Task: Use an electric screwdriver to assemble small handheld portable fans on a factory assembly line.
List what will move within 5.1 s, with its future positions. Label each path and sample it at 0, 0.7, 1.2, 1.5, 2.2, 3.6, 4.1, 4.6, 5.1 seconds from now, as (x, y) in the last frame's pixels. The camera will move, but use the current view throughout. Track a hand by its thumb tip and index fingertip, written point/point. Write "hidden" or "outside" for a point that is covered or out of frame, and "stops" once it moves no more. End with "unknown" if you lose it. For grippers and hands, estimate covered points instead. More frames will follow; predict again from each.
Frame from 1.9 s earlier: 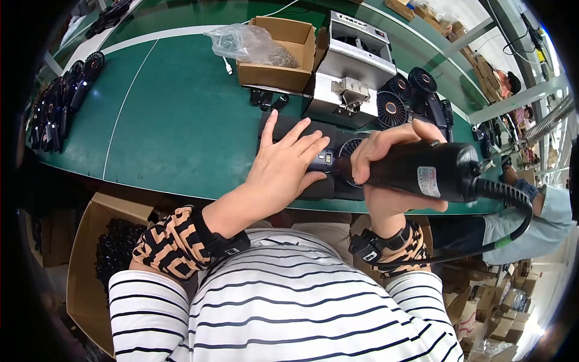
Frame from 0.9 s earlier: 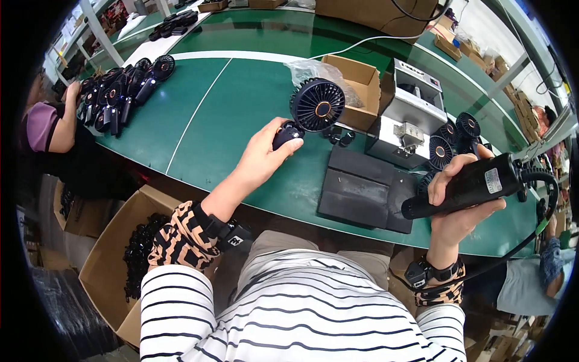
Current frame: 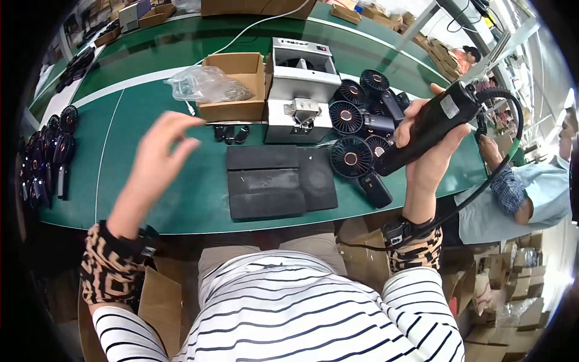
black electric screwdriver: (429, 127) (467, 143) (364, 62) (337, 60) (347, 104) (362, 111) (360, 142) (359, 166) (389, 116)
dark blue handheld fan: (360, 168) (357, 185) (305, 175) (305, 175) (303, 177) (300, 178) (295, 179) (294, 180) (243, 159)
left hand: (185, 147)/(192, 126) (346, 198)/(346, 175) (283, 197)/(278, 167) (285, 191)/(280, 161) (286, 189)/(283, 162) (285, 189)/(283, 161) (285, 191)/(284, 161) (287, 190)/(291, 157) (249, 176)/(239, 153)
right hand: (472, 132)/(429, 83) (498, 147)/(469, 104) (413, 63)/(360, 17) (378, 54)/(335, 17) (395, 115)/(334, 56) (418, 128)/(349, 51) (411, 167)/(345, 90) (407, 189)/(336, 104) (440, 123)/(385, 68)

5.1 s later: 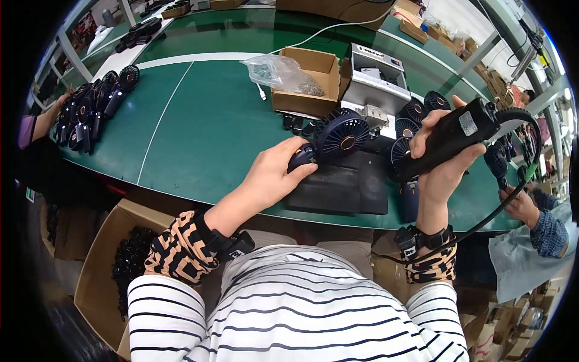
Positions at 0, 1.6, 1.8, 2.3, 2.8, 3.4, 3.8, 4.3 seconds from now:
black electric screwdriver: (450, 138) (488, 152) (497, 159) (431, 84) (417, 86) (417, 128) (416, 137) (415, 88)
dark blue handheld fan: (327, 143) (126, 107) (126, 107) (126, 107) (126, 107) (126, 107) (126, 107) hidden
dark blue handheld fan: (406, 176) (400, 169) (405, 182) (367, 173) stops
left hand: (313, 165)/(307, 143) (405, 219)/(424, 211) (398, 211)/(410, 194) (336, 191)/(335, 162) (341, 187)/(344, 158) stops
right hand: (490, 151)/(452, 93) (519, 160)/(496, 114) (524, 166)/(507, 124) (467, 93)/(430, 53) (454, 91)/(414, 46) (454, 149)/(407, 91) (456, 157)/(408, 97) (455, 94)/(416, 48)

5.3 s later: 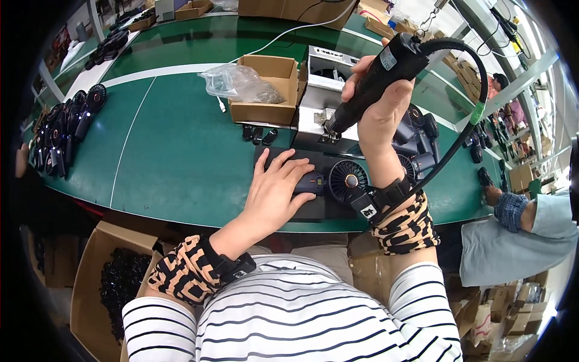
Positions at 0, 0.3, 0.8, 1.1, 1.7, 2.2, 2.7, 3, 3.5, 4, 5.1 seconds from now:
black electric screwdriver: (375, 83) (372, 92) (392, 154) (389, 156) (384, 187) (402, 153) (393, 156) (409, 160) (462, 146) (467, 165) (370, 79)
dark blue handheld fan: (329, 182) (329, 182) (326, 185) (324, 184) (322, 181) (255, 142) (132, 108) (93, 123) (89, 126) stops
dark blue handheld fan: hidden hidden hidden hidden hidden hidden hidden hidden (389, 112) (381, 111) (328, 182)
left hand: (309, 196)/(309, 168) (309, 195)/(309, 168) (309, 194)/(311, 167) (309, 195)/(310, 167) (310, 195)/(318, 162) (256, 166)/(247, 148) (140, 125)/(135, 121) (97, 136)/(87, 130) (310, 189)/(328, 174) (400, 136)/(413, 128) (307, 198)/(307, 168)
right hand: (415, 88)/(383, 40) (417, 96)/(376, 47) (435, 184)/(385, 96) (430, 184)/(383, 105) (431, 202)/(379, 121) (453, 164)/(407, 102) (447, 162)/(406, 110) (449, 163)/(420, 117) (496, 153)/(469, 110) (496, 174)/(472, 128) (409, 72)/(369, 34)

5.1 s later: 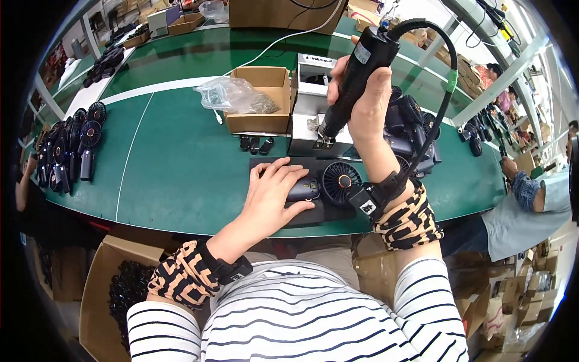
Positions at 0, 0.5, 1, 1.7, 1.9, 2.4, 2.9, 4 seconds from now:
black electric screwdriver: (357, 81) (362, 80) (367, 116) (364, 132) (376, 98) (364, 86) (365, 121) (375, 95)
right hand: (394, 71)/(354, 36) (402, 77)/(363, 48) (412, 128)/(359, 65) (407, 144)/(353, 91) (421, 102)/(374, 50) (404, 83)/(363, 42) (407, 131)/(358, 73) (418, 101)/(378, 46)

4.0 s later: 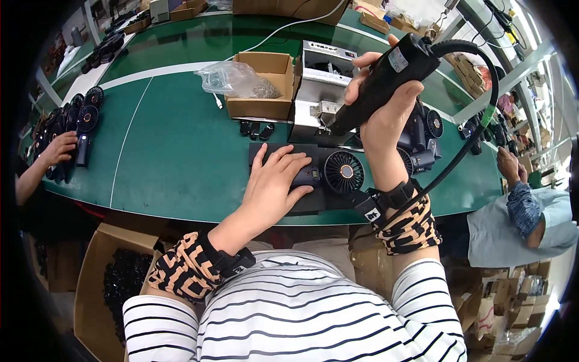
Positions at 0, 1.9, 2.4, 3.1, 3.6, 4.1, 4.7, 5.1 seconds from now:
black electric screwdriver: (384, 83) (382, 134) (377, 158) (428, 150) (390, 143) (408, 133) (387, 133) (424, 126)
dark blue handheld fan: (326, 173) (323, 173) (324, 179) (281, 134) (229, 114) (263, 135) (325, 173) (325, 173)
left hand: (307, 188)/(307, 160) (307, 186)/(307, 158) (311, 193)/(312, 162) (271, 168)/(259, 145) (215, 139)/(212, 135) (252, 164)/(247, 147) (311, 195)/(319, 167) (309, 190)/(316, 163)
right hand: (428, 91)/(388, 36) (427, 160)/(378, 84) (414, 184)/(371, 117) (471, 166)/(419, 105) (437, 148)/(394, 95) (456, 139)/(413, 83) (433, 153)/(378, 86) (473, 143)/(424, 69)

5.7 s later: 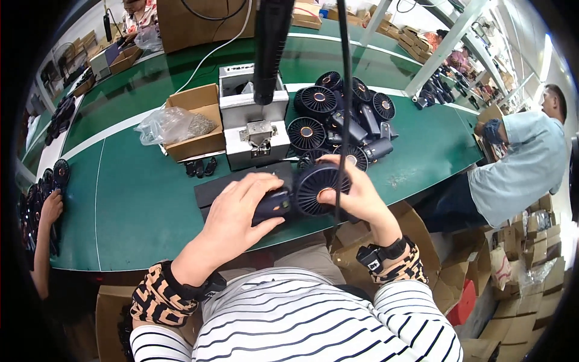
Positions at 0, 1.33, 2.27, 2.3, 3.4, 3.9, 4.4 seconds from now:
black electric screwdriver: (271, 36) (271, 36) (271, 36) (271, 36) (279, 79) (286, 116) (290, 137)
dark blue handheld fan: (298, 195) (53, 205) stops
dark blue handheld fan: (313, 158) (329, 181) (266, 193) (266, 196) (273, 189) stops
left hand: (276, 222)/(276, 188) (253, 167)/(251, 162) (253, 226)/(249, 191) (252, 225)/(249, 191) (262, 206)/(251, 178) stops
right hand: (325, 191)/(326, 159) (317, 175)/(319, 145) (304, 145)/(309, 123) (303, 129)/(310, 104) (303, 57)/(265, 38) (319, 115)/(258, 72) (329, 136)/(260, 111)

